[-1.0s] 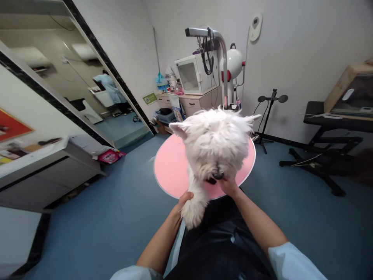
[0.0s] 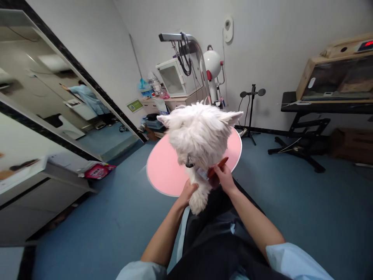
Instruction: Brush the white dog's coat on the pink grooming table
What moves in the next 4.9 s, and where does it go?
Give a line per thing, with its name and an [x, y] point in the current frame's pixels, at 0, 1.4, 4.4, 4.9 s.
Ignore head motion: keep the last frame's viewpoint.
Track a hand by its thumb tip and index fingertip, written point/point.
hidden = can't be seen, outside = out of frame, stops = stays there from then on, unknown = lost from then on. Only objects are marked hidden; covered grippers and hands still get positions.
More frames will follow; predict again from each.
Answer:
slicker brush with red-brown handle: [212, 173] [215, 171] [237, 184] [242, 183]
fluffy white dog: [199, 144] [214, 140] [204, 144] [188, 135]
left hand: [200, 184]/[203, 177] [203, 178]/[207, 173] [198, 182]/[202, 178] [241, 188]/[241, 184]
right hand: [216, 165]/[216, 167] [226, 162]/[226, 162] [238, 170]/[237, 175] [241, 175]/[239, 181]

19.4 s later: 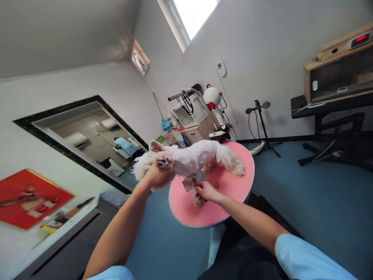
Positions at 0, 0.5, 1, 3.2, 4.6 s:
slicker brush with red-brown handle: [191, 184] [193, 186] [195, 188] [233, 186] [215, 175]
fluffy white dog: [186, 161] [185, 159] [188, 160] [192, 168] [197, 170]
left hand: [174, 162]/[174, 160] [173, 169]/[171, 170] [182, 168]/[182, 165] [205, 181]/[209, 181] [221, 190]/[220, 188]

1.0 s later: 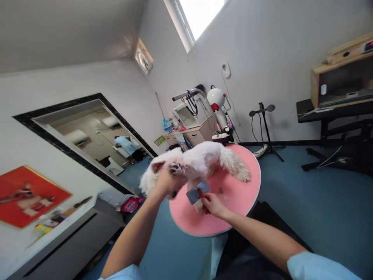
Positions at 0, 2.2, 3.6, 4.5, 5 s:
slicker brush with red-brown handle: [198, 193] [239, 191] [221, 180] [217, 166] [210, 176]
fluffy white dog: [192, 163] [195, 171] [201, 173] [197, 177] [185, 180]
left hand: [186, 172]/[186, 168] [208, 185]/[212, 185] [226, 196]/[225, 194] [226, 194]/[217, 189] [224, 197]/[215, 191]
right hand: [200, 189]/[197, 194] [245, 201]/[245, 193] [213, 172]/[216, 170] [214, 163]/[220, 165] [207, 171]/[215, 172]

